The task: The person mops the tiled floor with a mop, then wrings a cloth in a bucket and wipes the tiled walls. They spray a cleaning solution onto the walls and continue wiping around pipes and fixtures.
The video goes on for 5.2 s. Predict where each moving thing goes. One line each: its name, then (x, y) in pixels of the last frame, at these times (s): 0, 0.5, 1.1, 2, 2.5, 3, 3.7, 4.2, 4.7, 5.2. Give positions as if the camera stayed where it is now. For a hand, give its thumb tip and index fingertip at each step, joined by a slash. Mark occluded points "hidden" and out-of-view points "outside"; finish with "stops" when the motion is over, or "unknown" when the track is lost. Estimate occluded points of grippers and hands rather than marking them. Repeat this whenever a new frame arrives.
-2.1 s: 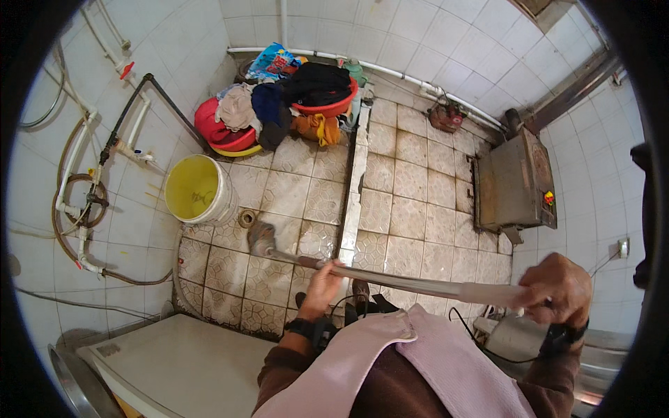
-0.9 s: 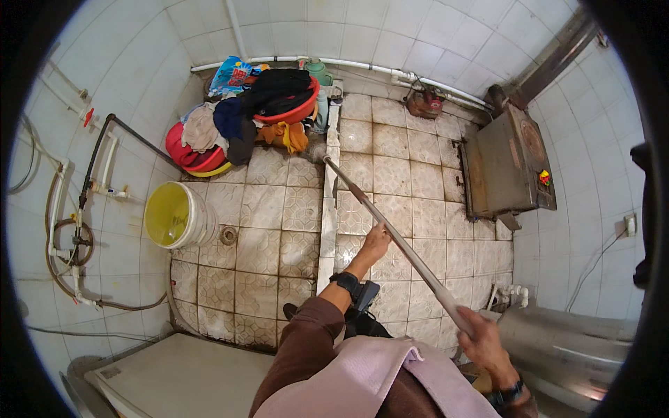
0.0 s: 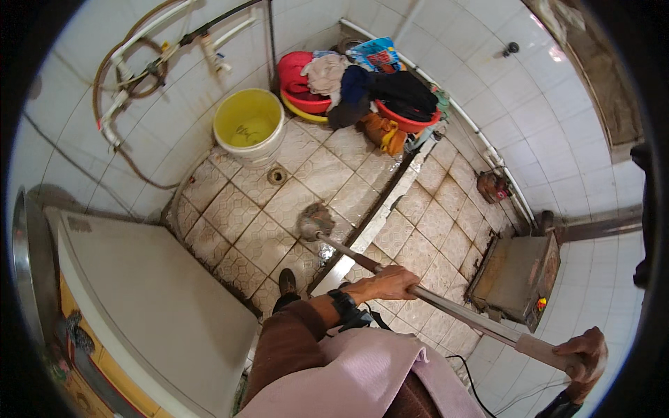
long-handled mop: (410, 286) (319, 246) (262, 171) (151, 265) (143, 238) (238, 113) stops
left hand: (410, 297)/(403, 288) (311, 250)/(306, 247) (225, 230)/(226, 235) (162, 270)/(163, 281) (157, 276)/(151, 292) (159, 217)/(143, 229) (155, 305)/(127, 310) (127, 334)/(100, 343) (128, 338)/(103, 345) (127, 347)/(111, 362)
right hand: (567, 361)/(564, 350) (480, 327)/(472, 307) (395, 372)/(331, 69) (401, 234)/(392, 219) (394, 239)/(383, 227) (407, 252)/(400, 239) (426, 265)/(424, 254) (440, 296)/(436, 289) (434, 276)/(432, 277) (403, 189)/(399, 183)

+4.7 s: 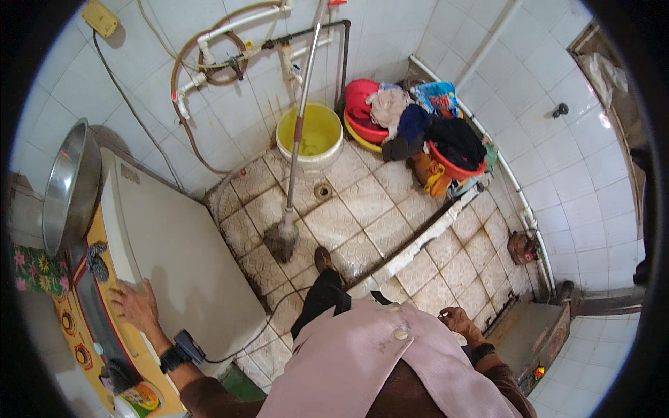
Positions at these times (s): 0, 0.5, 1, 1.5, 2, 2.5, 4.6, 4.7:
long-handled mop: (299, 125) (299, 125) (299, 125) (313, 111) (269, 109) (169, 163) (171, 200) (171, 200)
purple and dark gray cloth: (120, 374) (120, 374) (120, 374) (120, 374) (120, 374) (120, 374) (306, 191) (311, 188)
left hand: (142, 285)/(115, 281) (138, 292)/(115, 298) (135, 296)/(118, 308) (132, 298)/(116, 310) (129, 304)/(121, 314) (138, 303)/(123, 309) (278, 180)/(272, 172) (282, 176)/(278, 169)
right hand: (443, 317)/(441, 318) (434, 228)/(432, 222) (382, 166)/(382, 168) (318, 90)/(322, 85) (246, 132)/(246, 133) (162, 161)/(161, 155) (311, 146)/(306, 146) (324, 144)/(319, 143)

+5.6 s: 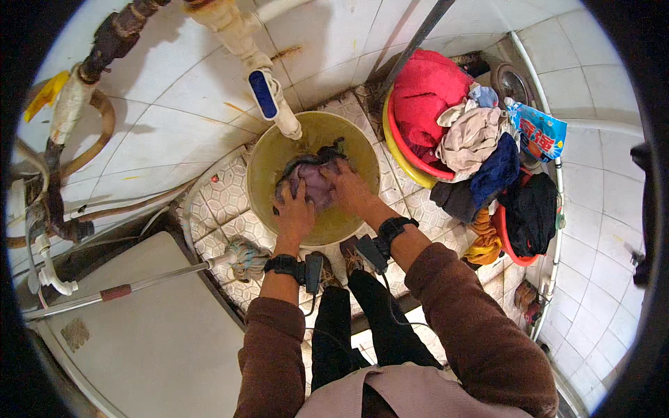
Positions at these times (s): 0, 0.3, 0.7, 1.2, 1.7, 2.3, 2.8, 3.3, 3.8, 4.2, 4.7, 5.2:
purple and dark gray cloth: (311, 180) (310, 183) (300, 181) (305, 179) (300, 178) (294, 185) (309, 185) (325, 177) (324, 193) (338, 203) hidden hidden
left hand: (309, 201)/(299, 181) (321, 198)/(302, 169) (293, 178)/(299, 166) (272, 170)/(285, 162) (273, 169)/(299, 162) (270, 166)/(285, 156) (284, 161)/(293, 160) (300, 171)/(310, 158) (316, 183)/(309, 179) (298, 211)/(291, 200) (76, 305)/(62, 287) (107, 378)/(100, 387)
right hand: (334, 192)/(324, 170) (324, 188)/(317, 181) (296, 169)/(302, 170) (314, 164)/(314, 147) (299, 193)/(303, 184) (288, 184)/(291, 158) (301, 159)/(305, 161) (323, 157)/(329, 130) (326, 184)/(326, 175) (383, 163)/(361, 158) unknown

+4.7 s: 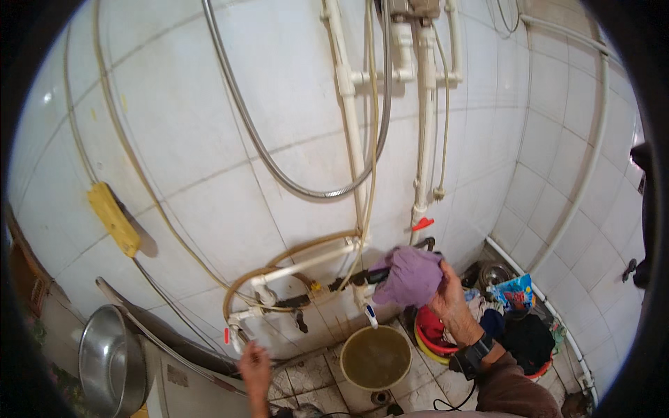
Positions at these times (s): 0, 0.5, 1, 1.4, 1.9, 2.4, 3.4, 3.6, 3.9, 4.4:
purple and dark gray cloth: (409, 277) (283, 103) (280, 25) (233, 111) (285, 85) (315, 88) (198, 130) (207, 142) (165, 43) outside
left hand: (263, 352)/(257, 342) (169, 414)/(152, 413) (180, 417)/(157, 413) outside/(155, 414) outside/(155, 414) outside/(157, 413) outside/(162, 414) outside/(166, 417) (162, 412)/(157, 411) (160, 411)/(149, 409)
right hand: (441, 259)/(420, 256) (299, 130)/(298, 94) (289, 16)/outside (245, 102)/(223, 90) (307, 66)/(308, 40) (350, 48)/(340, 40) (210, 128)/(198, 100) (208, 169)/(187, 134) (165, 71)/(150, 39) outside

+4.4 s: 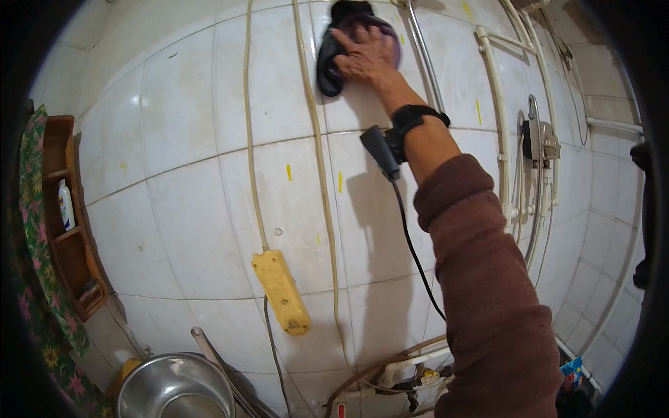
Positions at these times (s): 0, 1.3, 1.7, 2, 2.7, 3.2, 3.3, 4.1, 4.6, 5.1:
purple and dark gray cloth: (355, 45) (449, 150) (453, 79) (427, 58) (468, 173) (488, 98) (486, 108) (425, 142) (358, 298) (316, 162)
left hand: outside (352, 337)/(347, 311) (371, 306)/(347, 277) (370, 310)/(349, 280) (369, 300)/(347, 273) (371, 302)/(349, 276) (372, 302)/(348, 276) (371, 302)/(348, 273) (357, 369)/(357, 354) outside
right hand: (342, 59)/(337, 30) (443, 149)/(439, 127) (445, 69)/(442, 51) (410, 46)/(405, 31) (465, 167)/(463, 148) (486, 77)/(492, 61) (487, 87)/(492, 71) (420, 138)/(421, 119) (361, 314)/(350, 305) (310, 167)/(295, 144)

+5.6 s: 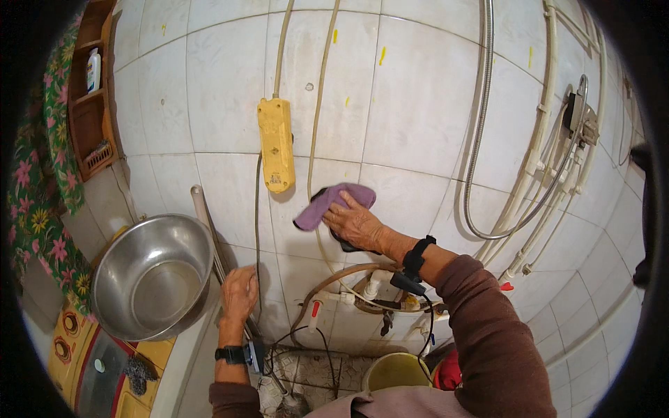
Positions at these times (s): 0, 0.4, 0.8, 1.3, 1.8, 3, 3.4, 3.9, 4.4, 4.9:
purple and dark gray cloth: (337, 211) (389, 122) (381, 130) (374, 138) (385, 185) (441, 357) (457, 395) (452, 396) (451, 393) (450, 385)
white spray bottle with orange label: hidden hidden hidden hidden hidden (238, 334) (311, 181) (320, 157) (296, 162) (331, 69)
left hand: (252, 278)/(253, 272) (265, 189)/(265, 183) (281, 239)/(279, 240) (282, 368)/(280, 365) unknown
right hand: (338, 228)/(325, 216) (387, 109)/(376, 90) unknown

